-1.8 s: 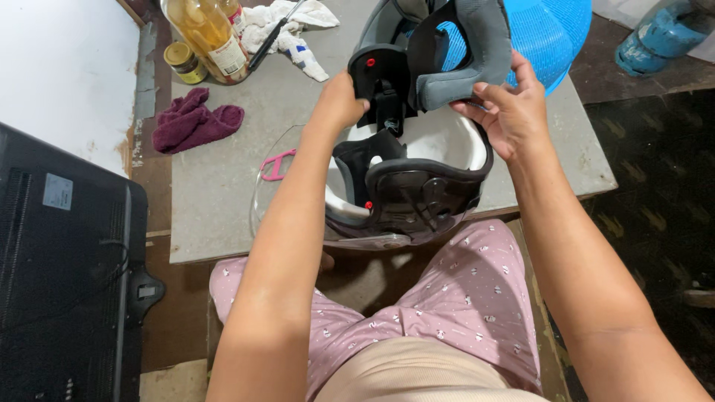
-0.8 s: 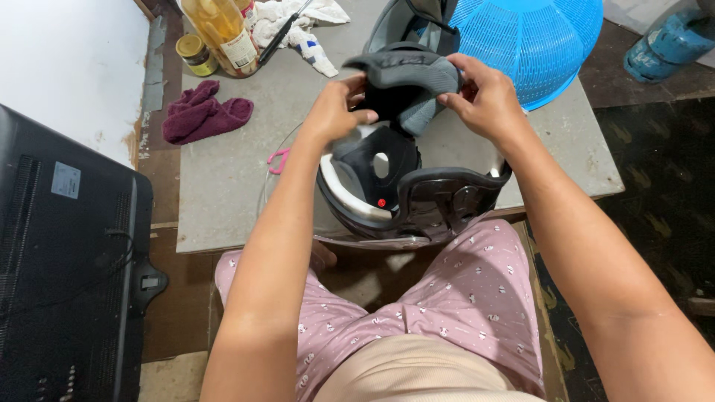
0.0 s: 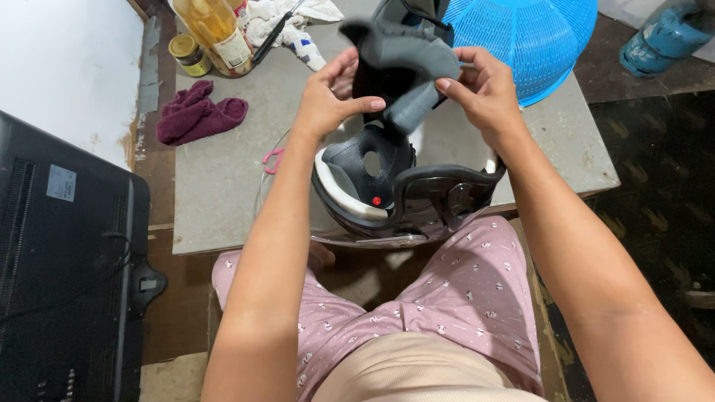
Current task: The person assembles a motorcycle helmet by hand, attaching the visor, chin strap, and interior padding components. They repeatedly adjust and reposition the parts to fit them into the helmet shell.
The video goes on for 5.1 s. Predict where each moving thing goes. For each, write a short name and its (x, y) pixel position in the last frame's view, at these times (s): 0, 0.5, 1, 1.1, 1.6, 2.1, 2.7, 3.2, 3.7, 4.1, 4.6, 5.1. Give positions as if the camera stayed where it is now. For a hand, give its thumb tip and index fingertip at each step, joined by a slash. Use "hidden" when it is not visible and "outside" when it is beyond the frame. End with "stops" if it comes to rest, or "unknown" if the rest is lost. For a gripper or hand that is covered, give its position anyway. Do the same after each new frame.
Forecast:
grey cheek pad: (404, 73) (401, 54) (394, 74) (400, 74) (410, 82) (410, 80) (406, 79) (410, 82) (408, 86) (412, 82) (416, 116) (423, 128)
left hand: (377, 106)/(352, 53) (383, 97)/(360, 70) (358, 98)/(359, 89) (364, 101)/(359, 98) (355, 84)/(352, 80) (374, 118)/(362, 90) (376, 108)/(363, 91) (370, 89)/(362, 82) (364, 97)/(362, 86) (356, 98)/(358, 83) (357, 102)/(359, 84) (362, 100)/(359, 84)
right hand: (439, 82)/(446, 57) (453, 70)/(448, 55) (481, 72)/(464, 47) (483, 72)/(462, 43) (437, 91)/(447, 68) (434, 88)/(446, 65) (431, 88)/(443, 67) (435, 87)/(454, 80) (437, 91)/(447, 59) (440, 88)/(453, 61) (446, 105)/(444, 89) (444, 110)/(449, 100)

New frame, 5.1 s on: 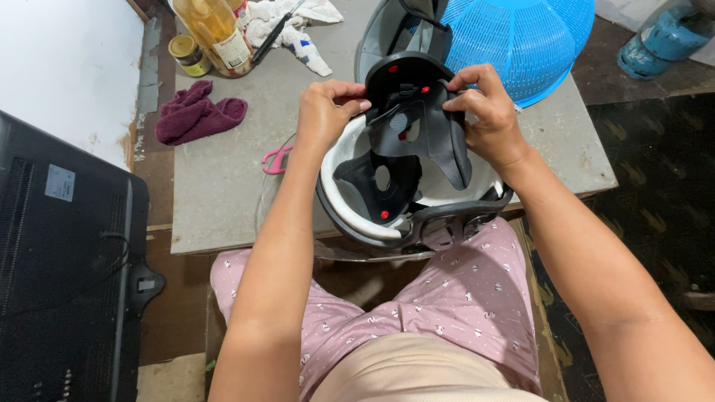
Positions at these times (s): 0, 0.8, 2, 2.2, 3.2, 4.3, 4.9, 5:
black motorcycle helmet: (411, 174) (415, 180) (410, 178) (409, 178) (412, 182) (423, 193) (419, 172) (418, 171)
grey cheek pad: (425, 132) (434, 106) (435, 78) (424, 84) (410, 97) (321, 70) (324, 47) (329, 49)
left hand: (363, 104)/(360, 87) (424, 108)/(421, 81) (366, 126)/(356, 105) (376, 137)/(362, 96) (386, 107)/(359, 72) (296, 108)/(284, 71) (303, 83)/(287, 67) (307, 87)/(285, 60)
right hand: (445, 114)/(451, 105) (438, 106)/(448, 68) (464, 84)/(485, 53) (455, 89)/(474, 60) (439, 93)/(457, 49) (467, 127)/(471, 101) (461, 110)/(468, 83) (461, 109)/(469, 82)

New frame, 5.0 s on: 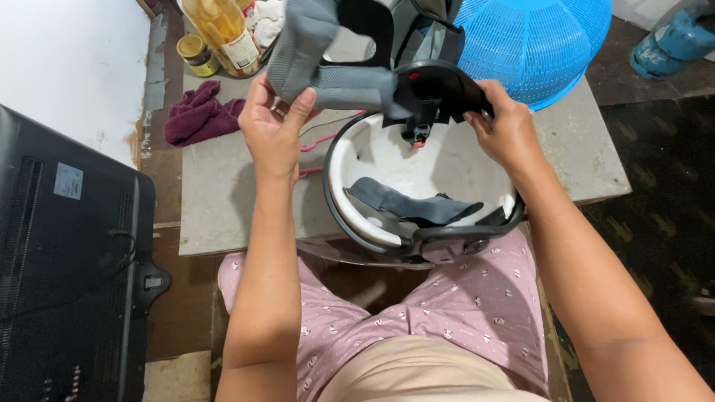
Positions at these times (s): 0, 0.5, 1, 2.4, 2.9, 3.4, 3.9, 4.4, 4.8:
grey cheek pad: (333, 61) (403, 123) (431, 102) (287, 105) (284, 132) stops
grey cheek pad: (411, 207) (411, 207) (411, 207) (411, 207) (411, 207) (444, 207) (456, 192) (415, 108) (439, 100)
left hand: (311, 93)/(289, 65) (362, 124)/(376, 95) (402, 114)/(394, 79) (270, 113)/(261, 108) (331, 99)/(331, 79) (439, 236)/(442, 213) (413, 147)/(430, 144) (354, 118)/(370, 111) (361, 123)/(371, 122)
right hand: (467, 114)/(475, 87) (463, 113)/(470, 85) (462, 113)/(469, 84) (465, 117)/(473, 91) (463, 118)/(472, 91) (458, 121)/(466, 92) (461, 103)/(467, 79) (444, 139)/(452, 78) (446, 107)/(459, 75)

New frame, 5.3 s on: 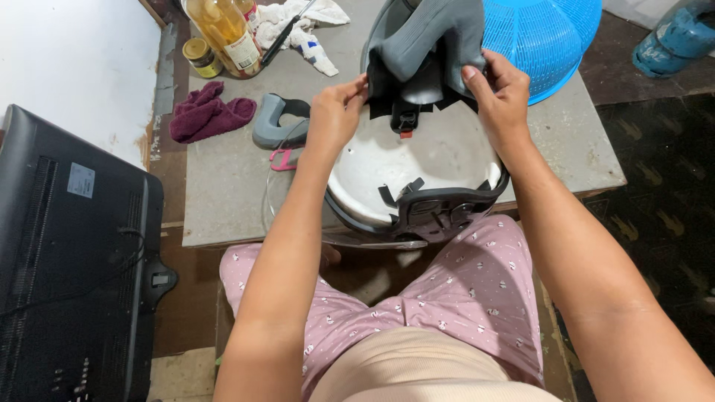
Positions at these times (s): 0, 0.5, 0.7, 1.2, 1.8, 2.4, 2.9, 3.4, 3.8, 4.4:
black motorcycle helmet: (413, 165) (405, 168) (407, 172) (409, 172) (412, 171) (408, 173) (406, 173) (394, 172) stops
grey cheek pad: (430, 47) (412, 123) (417, 122) (422, 87) (422, 92) (446, 54) (450, 53) (414, 77) (403, 76) (394, 88)
left hand: (360, 96)/(364, 77) (352, 103)/(362, 79) (356, 105)/(364, 82) (361, 125)/(365, 83) (363, 119)/(361, 104) (413, 143)/(401, 119) (401, 131)/(391, 118) (381, 118)/(383, 103) (371, 127)/(366, 126) (365, 108)/(372, 94)
right hand: (467, 71)/(467, 55) (451, 116)/(455, 98) (457, 121)/(463, 103) (461, 102)/(468, 74) (466, 100)/(463, 69) (481, 78)/(500, 39) (478, 76)/(492, 31) (455, 96)/(448, 59) (443, 97)/(438, 52) (422, 105)/(424, 55)

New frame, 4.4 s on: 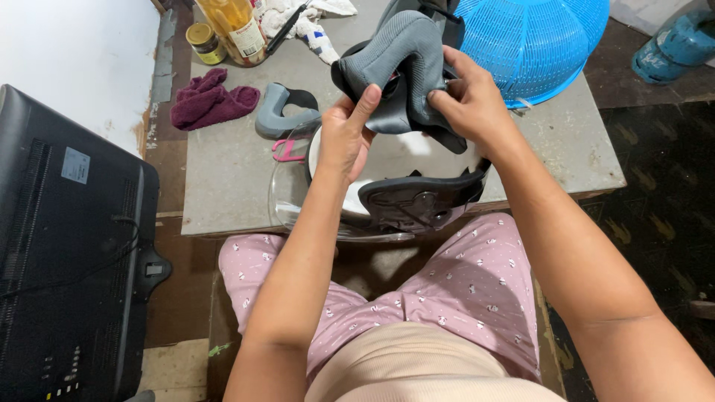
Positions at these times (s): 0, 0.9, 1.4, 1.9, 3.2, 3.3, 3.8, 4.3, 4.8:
grey cheek pad: (402, 76) (399, 99) (397, 97) (397, 100) (398, 106) (398, 106) (395, 108) (396, 104) (401, 101)
left hand: (374, 94)/(380, 81) (387, 90)/(386, 91) (383, 92)/(383, 95) (383, 99)/(374, 87) (383, 88)/(385, 97) (384, 88)/(384, 95) (385, 95)/(382, 101) (384, 92)/(363, 119) (388, 104)/(374, 106)
right hand: (431, 93)/(434, 43) (400, 120)/(411, 86) (400, 120)/(406, 88) (404, 124)/(403, 99) (403, 111)/(412, 107) (404, 111)/(409, 103) (411, 119)/(408, 110) (409, 121)/(403, 107) (410, 118)/(407, 97)

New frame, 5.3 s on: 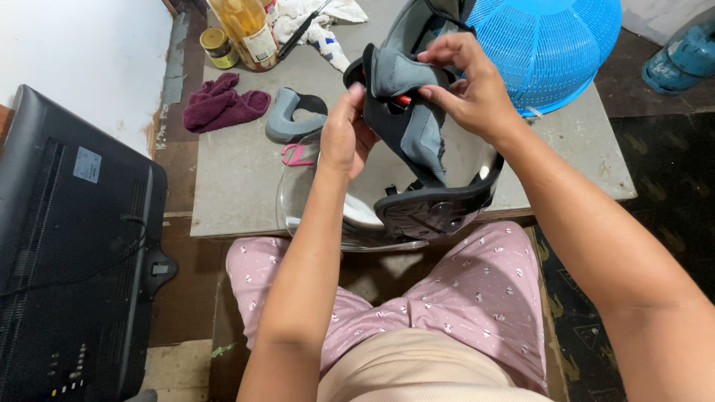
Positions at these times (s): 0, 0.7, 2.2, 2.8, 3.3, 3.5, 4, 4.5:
grey cheek pad: (407, 105) (425, 89) (408, 100) (403, 95) (401, 94) (400, 93) (414, 86) (417, 79)
left hand: (358, 92)/(384, 90) (391, 97)/(394, 75) (405, 109)/(395, 91) (391, 112)/(383, 98) (346, 99)/(350, 93) (368, 94)/(356, 85) (388, 101)/(387, 93) (395, 97)/(407, 80)
right hand: (422, 90)/(431, 51) (442, 75)/(437, 43) (422, 95)/(417, 58) (415, 97)/(426, 57) (414, 93)/(420, 52) (418, 94)/(424, 58) (431, 84)/(449, 44) (430, 71)/(443, 43)

